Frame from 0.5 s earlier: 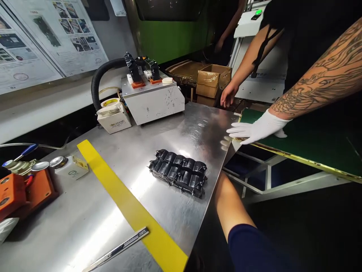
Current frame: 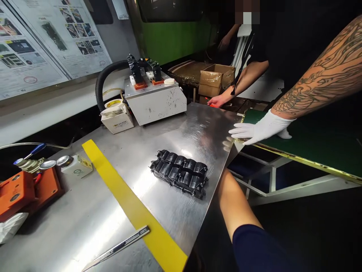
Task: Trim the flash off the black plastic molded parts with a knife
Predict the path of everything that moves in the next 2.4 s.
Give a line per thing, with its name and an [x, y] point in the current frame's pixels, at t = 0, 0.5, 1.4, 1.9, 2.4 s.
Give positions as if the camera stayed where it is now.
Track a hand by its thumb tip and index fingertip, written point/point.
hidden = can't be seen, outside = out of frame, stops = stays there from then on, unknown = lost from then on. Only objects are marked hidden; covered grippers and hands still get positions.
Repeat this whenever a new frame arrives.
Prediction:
slim metal knife: [116, 249] [116, 249] outside outside hidden

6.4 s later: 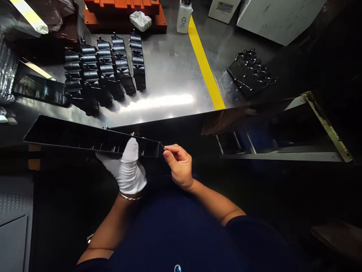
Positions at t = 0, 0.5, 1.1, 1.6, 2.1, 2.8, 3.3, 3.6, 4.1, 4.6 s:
black plastic molded part: hidden hidden [137, 135] [150, 160] [146, 161] [146, 140] [149, 162] [145, 148] [154, 159] [154, 162]
slim metal knife: [165, 149] [171, 160] [178, 151] [185, 129] [193, 135] [180, 151] [183, 139] [181, 135] [194, 145] [194, 148]
right hand: [162, 153]/[161, 151] [167, 162]/[165, 162] [171, 152]/[169, 153] [185, 128]/[179, 132] [177, 142]/[176, 125] [167, 157]/[169, 149] [181, 137]/[180, 139] [181, 137]/[177, 142] [168, 169]/[187, 156] [170, 177]/[188, 161]

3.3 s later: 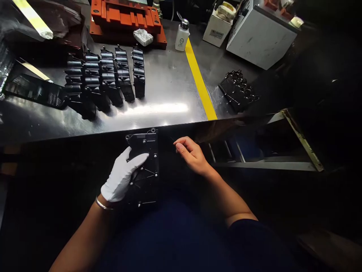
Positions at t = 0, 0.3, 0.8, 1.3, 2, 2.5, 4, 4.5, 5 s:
black plastic molded part: [144, 168] [141, 154] [149, 165] [149, 167] [146, 172] hidden [152, 175] [151, 174] [153, 148]
slim metal knife: [178, 146] [177, 142] [188, 152] [188, 154] [187, 159] [187, 163] [184, 153] [186, 166] [177, 160]
left hand: [147, 153]/[146, 147] [149, 163]/[141, 150] [152, 176]/[146, 157] [153, 176]/[147, 161] [147, 179]/[149, 163] unknown
right hand: [177, 143]/[175, 146] [177, 144]/[172, 149] [163, 175]/[181, 162] [165, 182]/[183, 167] [171, 163]/[179, 168] [172, 179]/[194, 174] [165, 177]/[178, 161] [176, 187]/[188, 172] [173, 153]/[170, 157]

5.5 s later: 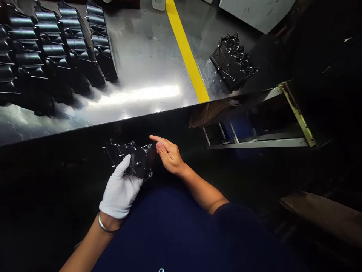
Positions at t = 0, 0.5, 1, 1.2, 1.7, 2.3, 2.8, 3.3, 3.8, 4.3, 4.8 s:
black plastic molded part: [132, 158] [135, 160] [131, 159] [131, 159] [122, 161] [131, 162] [135, 163] [145, 156] [124, 157] [126, 163] [130, 165]
slim metal knife: [159, 149] [163, 152] [163, 153] [163, 154] [162, 175] [170, 161] [168, 164] [187, 142] [173, 148] [168, 138] [172, 156]
left hand: [131, 158]/[137, 146] [132, 159]/[137, 148] [132, 161]/[135, 151] [131, 161]/[135, 152] [132, 173]/[134, 152] [135, 166]/[136, 159] [137, 166]/[141, 159] [138, 168]/[141, 164] [137, 160]/[133, 150] [133, 174]/[130, 157] [138, 172]/[135, 165]
right hand: [157, 144]/[149, 138] [155, 153]/[155, 153] [159, 155]/[157, 154] [156, 156]/[156, 155] [158, 188]/[163, 178] [154, 182]/[170, 171] [159, 175]/[171, 170] [170, 156]/[165, 137] [154, 150]/[156, 154] [165, 141]/[165, 141] [149, 182]/[166, 166]

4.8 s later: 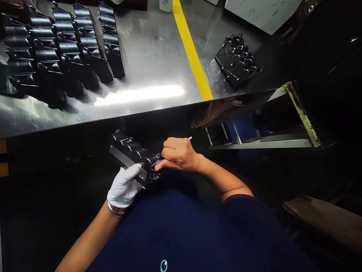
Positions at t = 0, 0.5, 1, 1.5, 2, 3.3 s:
black plastic molded part: [135, 157] [141, 158] [146, 162] [130, 149] [132, 149] [131, 155]
slim metal knife: [175, 150] [178, 140] [181, 143] [166, 138] [165, 161] [167, 153]
left hand: [142, 164]/[139, 157] [139, 161]/[137, 153] [144, 162]/[148, 152] [130, 158]/[127, 148] [131, 157]/[128, 148] [131, 161]/[129, 150]
right hand: [153, 172]/[169, 160] [162, 148]/[166, 149] [168, 159]/[182, 157] [159, 137]/[154, 146] [156, 145]/[154, 154] [160, 153]/[156, 154]

